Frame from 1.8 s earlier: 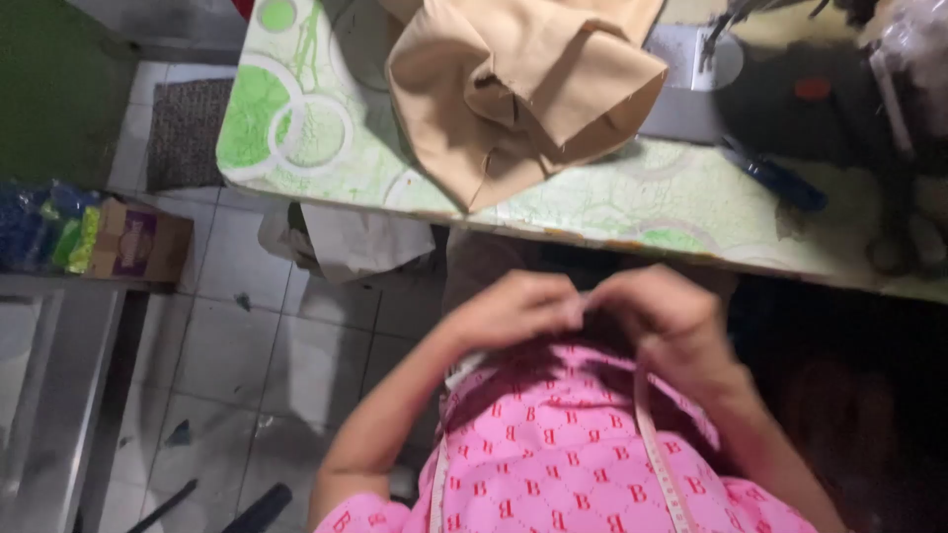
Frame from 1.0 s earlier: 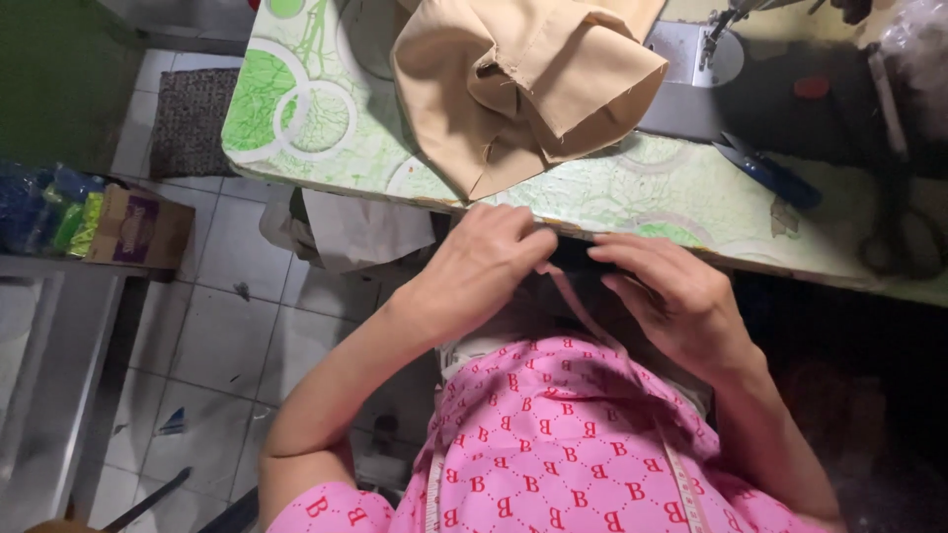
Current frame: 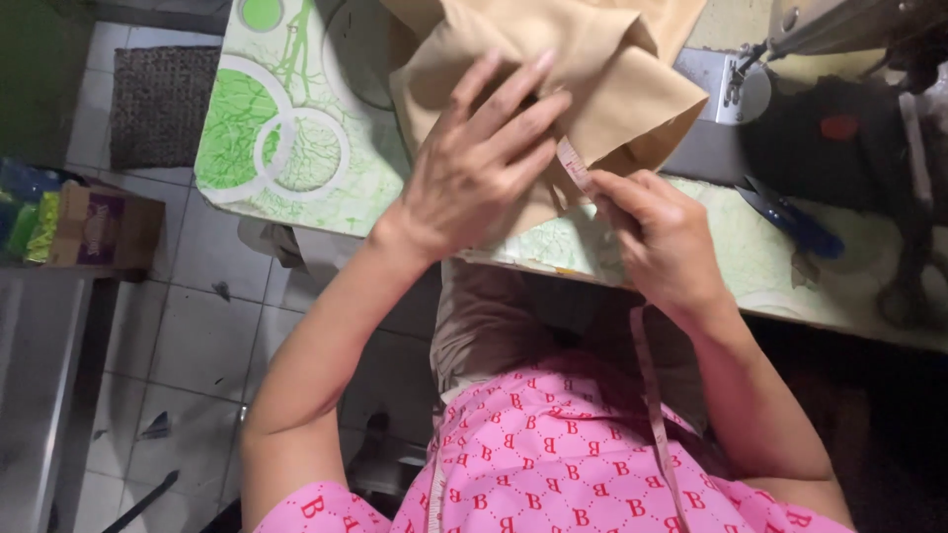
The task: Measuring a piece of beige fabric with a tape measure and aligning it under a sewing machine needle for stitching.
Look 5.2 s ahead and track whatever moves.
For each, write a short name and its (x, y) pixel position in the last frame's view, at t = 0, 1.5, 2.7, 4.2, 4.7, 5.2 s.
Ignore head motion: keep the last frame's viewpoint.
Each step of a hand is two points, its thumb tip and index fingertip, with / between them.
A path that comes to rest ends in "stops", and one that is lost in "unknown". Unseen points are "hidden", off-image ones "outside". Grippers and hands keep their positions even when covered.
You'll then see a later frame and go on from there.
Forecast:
beige fabric garment: (555, 74) (538, 92) (541, 110) (541, 72) stops
pink and white tape measure: (641, 333) (601, 298) (586, 281) (599, 281) (626, 278) (596, 287)
red tailor's chalk: (840, 127) (840, 127) (840, 127) (840, 127) (820, 142) (799, 158)
left hand: (544, 137)/(553, 137) (553, 172)/(557, 174) (545, 167)/(557, 175) (564, 198)/(555, 191) (557, 201)/(560, 184) (555, 207)/(558, 202)
right hand: (606, 204)/(586, 180) (592, 214)/(596, 208) (615, 236)/(589, 221) (611, 163)/(585, 140) (832, 131)/(832, 96) (807, 153)/(804, 153)

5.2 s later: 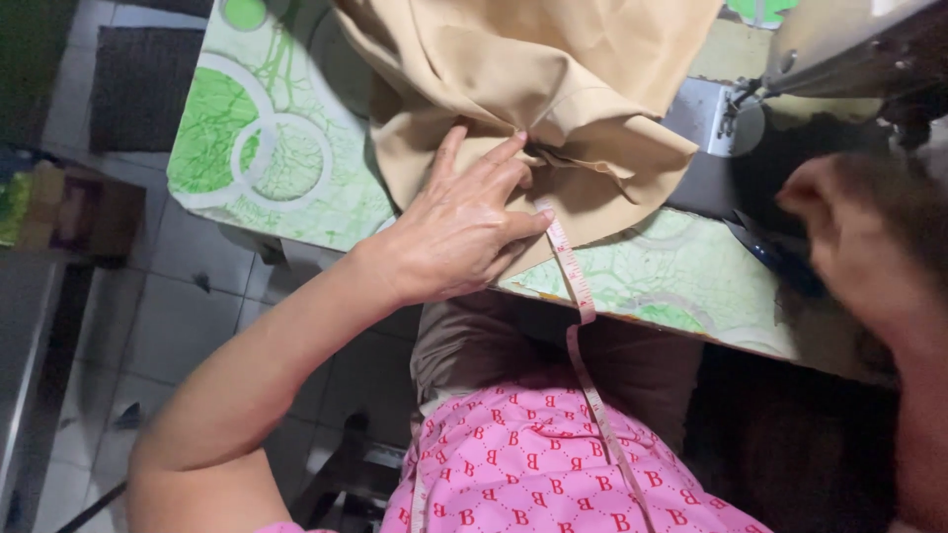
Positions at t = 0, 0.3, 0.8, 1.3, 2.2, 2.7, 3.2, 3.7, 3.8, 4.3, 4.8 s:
beige fabric garment: (526, 96) (526, 96) (526, 96) (526, 96) (526, 96) (530, 121) (526, 116) (527, 111) (528, 113) (525, 108) (530, 104)
pink and white tape measure: (573, 335) (560, 334) (547, 326) (548, 324) (565, 340) (545, 348) (580, 440) stops
red tailor's chalk: (787, 201) (574, 213) hidden hidden hidden (798, 180) stops
left hand: (538, 240)/(541, 232) (527, 238)/(540, 234) (505, 236)/(505, 243) (497, 234)/(498, 240) (514, 219)/(544, 207) (512, 227)/(523, 213) (500, 274)/(482, 275) (509, 260)/(497, 244) (488, 237)/(494, 250) (473, 224)/(508, 198) (474, 233)/(536, 203)
right hand: (795, 196)/(792, 196) (593, 210)/(574, 210) (562, 184)/(539, 181) (541, 191)/(539, 190) (722, 210)/(677, 199) (634, 248)/(556, 233) (593, 254)/(562, 225) (570, 225)/(554, 222) (559, 228)/(551, 220) (566, 191)/(566, 180) (568, 191)/(576, 177)

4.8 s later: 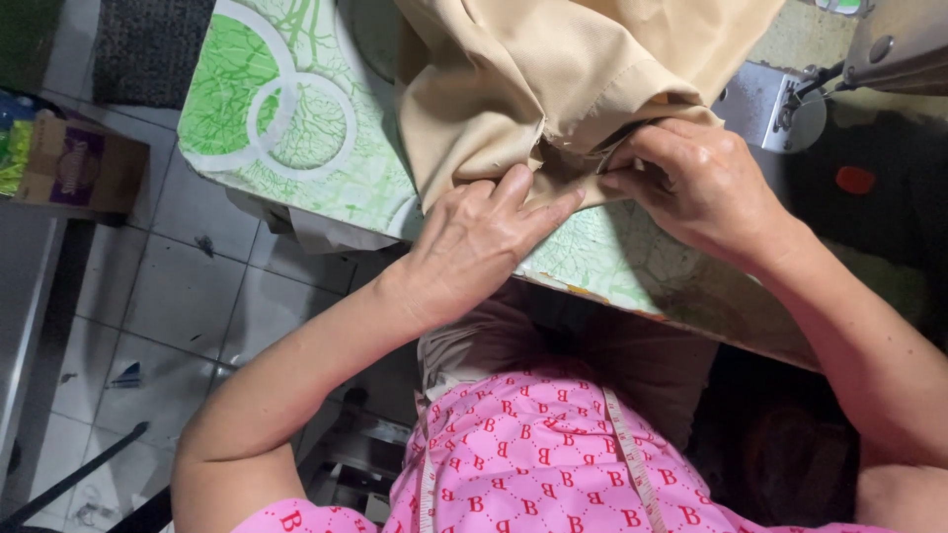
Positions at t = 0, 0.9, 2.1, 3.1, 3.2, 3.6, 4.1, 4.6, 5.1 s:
beige fabric garment: (570, 81) (567, 74) (570, 45) (570, 38) (569, 36) (567, 39) (567, 48) (561, 40) (557, 37)
left hand: (503, 217)/(574, 190) (513, 198)/(508, 224) (521, 176)/(533, 157) (491, 174)/(554, 156) (497, 172)/(557, 155) (506, 169)/(545, 160) (492, 174)/(517, 181) (497, 174)/(512, 185) (489, 190)/(484, 195)
right hand: (606, 179)/(616, 165) (606, 195)/(583, 194) (583, 172)/(587, 157) (578, 168)/(590, 149) (577, 168)/(592, 152) (585, 163)/(588, 138) (607, 170)/(560, 161) (568, 180)/(562, 172) (560, 187)/(568, 198)

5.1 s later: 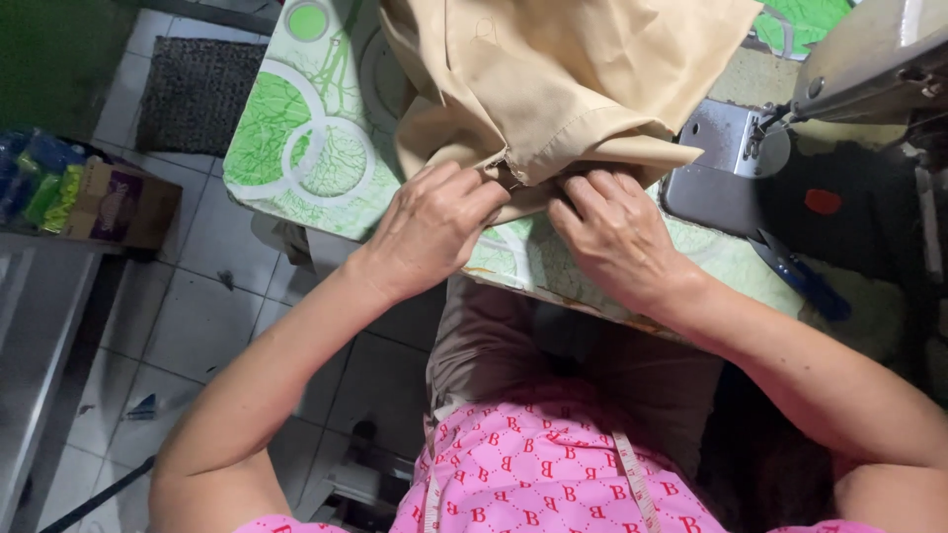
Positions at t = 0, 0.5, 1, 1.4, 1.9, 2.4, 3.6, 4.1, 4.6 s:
beige fabric garment: (555, 81) (549, 88) (520, 97) (507, 106) (486, 97) (473, 109) (536, 153) (531, 144) (549, 135)
left hand: (497, 207)/(493, 212) (489, 238)/(485, 209) (513, 281)/(516, 258) (593, 255)/(591, 266) (559, 159)/(568, 151) (585, 199)/(571, 199) (636, 244)/(655, 234) (643, 241)/(660, 233) (671, 239)/(685, 225)
right hand: (560, 205)/(568, 215) (580, 205)/(586, 207) (611, 201)/(612, 209) (600, 223)/(603, 224) (618, 228)/(588, 205) (616, 220)/(595, 207) (703, 254)/(674, 245) (736, 230)/(691, 231) (726, 247)/(694, 233)

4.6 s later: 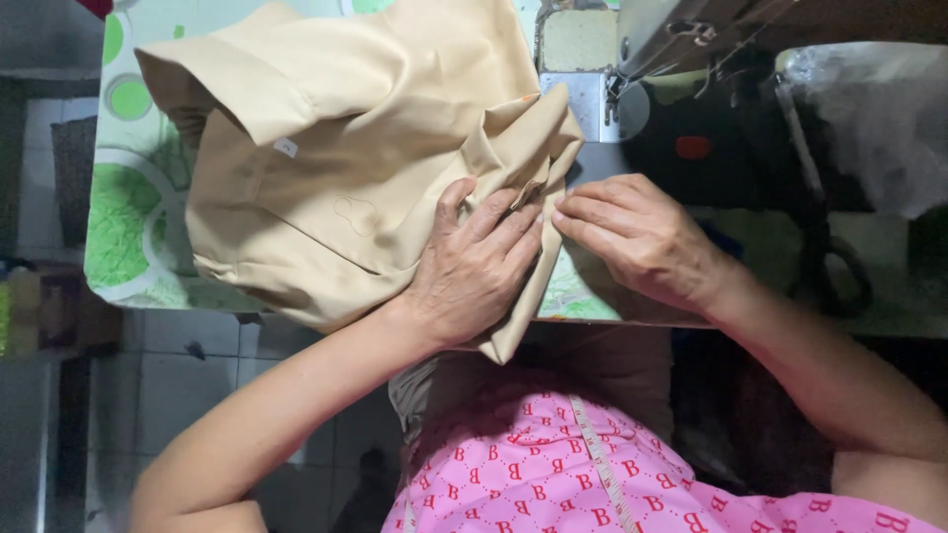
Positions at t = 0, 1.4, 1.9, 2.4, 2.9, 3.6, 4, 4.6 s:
beige fabric garment: (378, 170) (413, 155) (403, 155) (403, 155) (399, 152) (418, 135) (442, 120) (443, 82)
left hand: (532, 240)/(545, 221) (570, 212)/(567, 196) (564, 210)/(559, 195) (566, 209)/(563, 192) (563, 209)/(563, 191) (576, 190)/(578, 169) (594, 165)/(599, 143) (605, 143)/(611, 121)
right hand: (582, 237)/(557, 225) (611, 95)/(630, 104) (781, 100)/(776, 125) (605, 115)/(629, 97) (627, 109)/(635, 97) (617, 147)/(617, 128) (663, 93)/(669, 124) (655, 140)/(619, 128)

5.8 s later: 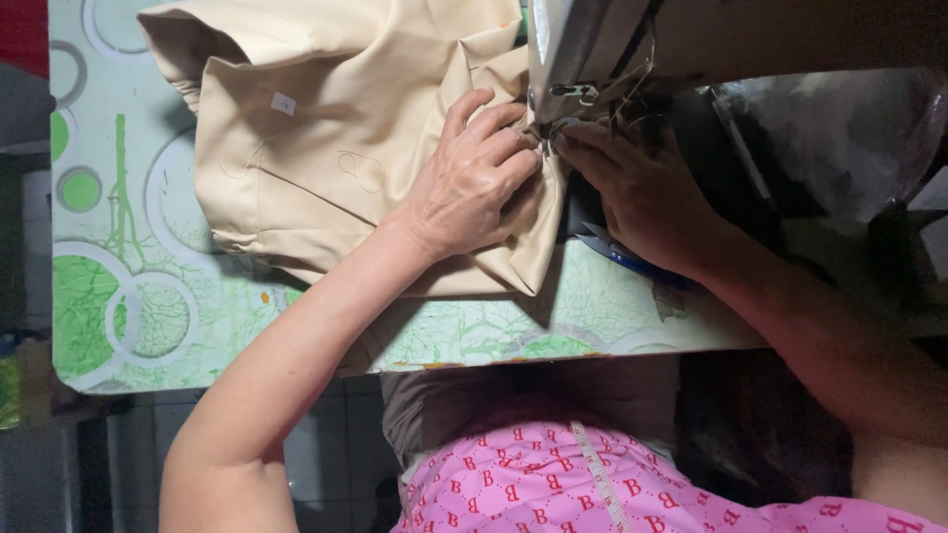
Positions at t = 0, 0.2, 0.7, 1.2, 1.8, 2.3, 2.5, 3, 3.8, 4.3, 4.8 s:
beige fabric garment: (370, 133) (370, 135) (368, 138) (371, 142) (371, 152) (347, 177) (352, 186) (349, 154) (375, 133) (389, 163) (386, 183)
blue thread snips: (640, 262) (640, 262) (640, 262) (640, 262) (624, 253) (608, 244) (683, 263) stops
left hand: (537, 173)/(526, 171) (536, 177)/(528, 172) (536, 176)/(529, 168) (535, 178)/(522, 172) (510, 241)/(493, 228) (471, 288)/(466, 274) (409, 265)/(420, 252) (412, 254)/(419, 249) (454, 288)/(457, 285) (432, 307)/(431, 301) (465, 339)/(462, 328)
right hand: (611, 187)/(559, 144) (613, 183)/(559, 144) (609, 183)/(553, 149) (609, 179)/(555, 148) (585, 238)/(565, 169) (595, 266)/(577, 228) (585, 311)/(566, 292) (393, 264)/(395, 243) (506, 268)/(493, 244) (492, 282)/(496, 271) (507, 296)/(506, 283)

